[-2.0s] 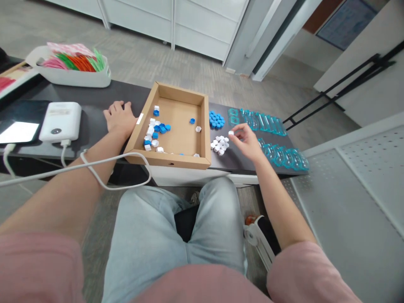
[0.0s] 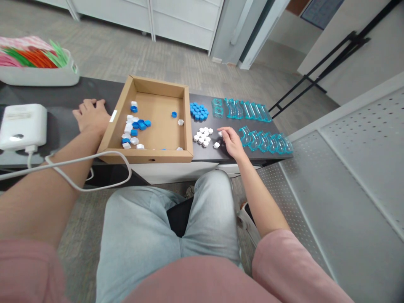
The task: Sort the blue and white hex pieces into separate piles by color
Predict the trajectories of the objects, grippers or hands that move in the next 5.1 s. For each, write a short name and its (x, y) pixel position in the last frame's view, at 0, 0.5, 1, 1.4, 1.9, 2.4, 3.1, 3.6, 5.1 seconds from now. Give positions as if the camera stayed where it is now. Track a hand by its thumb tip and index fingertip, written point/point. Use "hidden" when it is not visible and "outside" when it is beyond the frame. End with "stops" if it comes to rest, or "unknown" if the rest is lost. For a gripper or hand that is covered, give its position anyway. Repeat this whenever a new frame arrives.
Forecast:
white hex piece: (220, 134) (218, 135) (213, 140) stops
white hex piece: (181, 122) (181, 122) (181, 122) (181, 122) (181, 122) (195, 128) (214, 135) stops
left hand: (111, 108)/(106, 101) (109, 106)/(104, 102) (111, 108)/(104, 102) (108, 106)/(104, 102) (115, 108)/(104, 103) (120, 109)/(106, 102) (103, 107)/(103, 102) (104, 106)/(102, 102) (143, 106)/(138, 103)
right hand: (221, 130)/(217, 131) (215, 134)/(217, 134) (215, 146)/(218, 140) (219, 141)/(222, 136) (186, 121)/(184, 118) (173, 107)/(172, 108) (215, 134)/(217, 133) (217, 135)/(219, 133) (215, 131)/(216, 131)

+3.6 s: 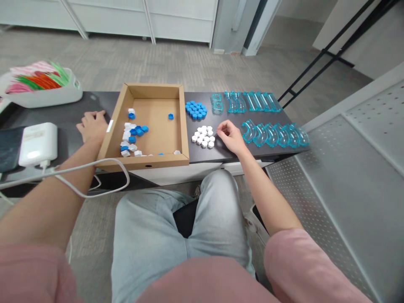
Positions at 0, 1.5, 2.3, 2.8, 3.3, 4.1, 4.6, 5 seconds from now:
white hex piece: (131, 110) hidden (208, 129) hidden hidden hidden hidden hidden
blue hex piece: (170, 116) (170, 116) (170, 116) (170, 116) (170, 116) (170, 116) (166, 109) (214, 109)
left hand: (105, 117)/(104, 113) (140, 112)/(137, 109) (212, 132)/(213, 130) unknown
right hand: (218, 132)/(219, 130) (215, 129)/(216, 129) (225, 114)/(222, 122) (220, 120)/(222, 124) (222, 122)/(223, 125) (176, 117)/(176, 117) (169, 112)/(164, 114) (214, 110)/(214, 109)

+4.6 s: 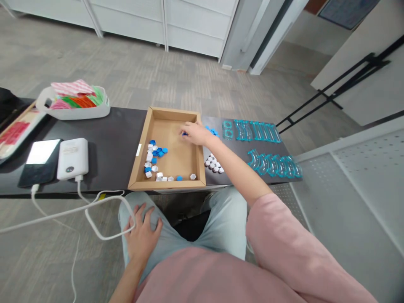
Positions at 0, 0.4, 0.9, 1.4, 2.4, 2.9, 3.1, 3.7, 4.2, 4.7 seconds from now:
blue hex piece: (184, 133) (225, 137) (220, 141) stops
white hex piece: hidden hidden hidden hidden (156, 159) (230, 153) (225, 157) stops
white hex piece: hidden hidden hidden hidden (159, 170) (159, 170) (159, 170) (159, 170) (157, 166) (156, 162)
left hand: (159, 219)/(161, 207) (163, 216)/(166, 205) (163, 216)/(165, 207) (161, 216)/(164, 208) (161, 219)/(165, 207) (162, 216)/(164, 206) (162, 217)/(163, 207) (160, 216)/(161, 208) (165, 169)/(164, 162) (159, 163)/(153, 162)
right hand: (186, 136)/(182, 136) (226, 138)/(225, 137) (219, 143)/(223, 142) (222, 137)/(225, 139) (158, 163)/(154, 165) (230, 153)/(233, 153) (225, 157)/(228, 156) (226, 158)/(226, 157) (229, 159)/(229, 157) (231, 171)/(228, 167)

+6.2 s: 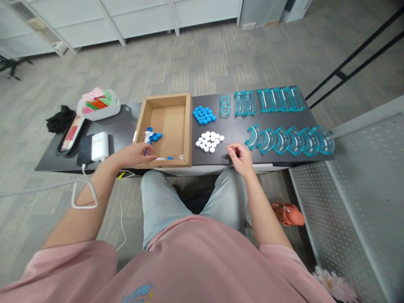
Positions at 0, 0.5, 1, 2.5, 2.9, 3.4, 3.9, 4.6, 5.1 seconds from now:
white hex piece: (181, 157) (181, 157) (181, 157) (181, 153) (217, 133) (221, 146) (211, 142) hidden hidden
blue hex piece: (170, 157) (170, 157) (170, 157) (170, 157) (170, 157) (170, 157) (170, 157) (176, 132) (231, 131)
left hand: (158, 156)/(154, 155) (170, 160)/(165, 155) (179, 157)/(177, 148) (141, 139)/(143, 138) (141, 142)/(142, 139) (140, 143)/(141, 140) (143, 141)/(145, 139) stops
right hand: (227, 148)/(226, 151) (228, 148)/(227, 151) (225, 148)/(228, 151) (185, 152)/(180, 154) (214, 138)/(220, 134) (223, 150)/(226, 144) (209, 141)/(212, 141) (181, 135)/(180, 132) (232, 133)/(236, 129)

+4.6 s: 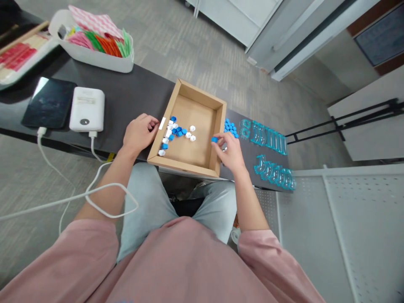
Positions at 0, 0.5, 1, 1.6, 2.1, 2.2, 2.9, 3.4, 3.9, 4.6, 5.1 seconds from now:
blue hex piece: (215, 140) (256, 158) (233, 120) hidden hidden hidden hidden hidden hidden hidden hidden
white hex piece: (193, 138) (193, 138) (193, 138) (193, 138) (209, 135) (235, 140) (235, 167) stops
white hex piece: (162, 152) (162, 152) (162, 152) (162, 152) (162, 152) (162, 152) (162, 152) (162, 152) (162, 152) (162, 152) (215, 148)
left hand: (158, 125)/(158, 127) (154, 127)/(154, 126) (151, 128)/(153, 126) (156, 125)/(156, 126) (158, 125)/(158, 126) (158, 125)/(157, 126) (150, 127)/(151, 122) (150, 127)/(150, 122) (155, 124)/(156, 124) stops
right hand: (213, 143)/(210, 138) (254, 159)/(254, 155) (232, 122)/(231, 119) (223, 123)/(220, 121) (208, 139)/(201, 135) (231, 143)/(224, 139) (237, 172)/(243, 171) (237, 172)/(237, 175) (238, 166)/(238, 171) (167, 156)/(168, 154) (214, 152)/(212, 147)

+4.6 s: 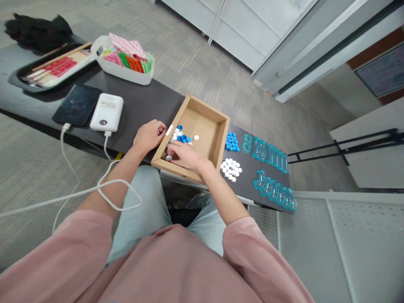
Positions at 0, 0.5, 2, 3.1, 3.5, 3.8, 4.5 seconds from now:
white hex piece: (169, 157) (215, 157) (240, 177) stops
left hand: (165, 131)/(165, 132) (162, 132)/(163, 132) (156, 131)/(158, 128) stops
right hand: (170, 160)/(170, 159) (214, 161)/(213, 156) (237, 178)/(236, 174) stops

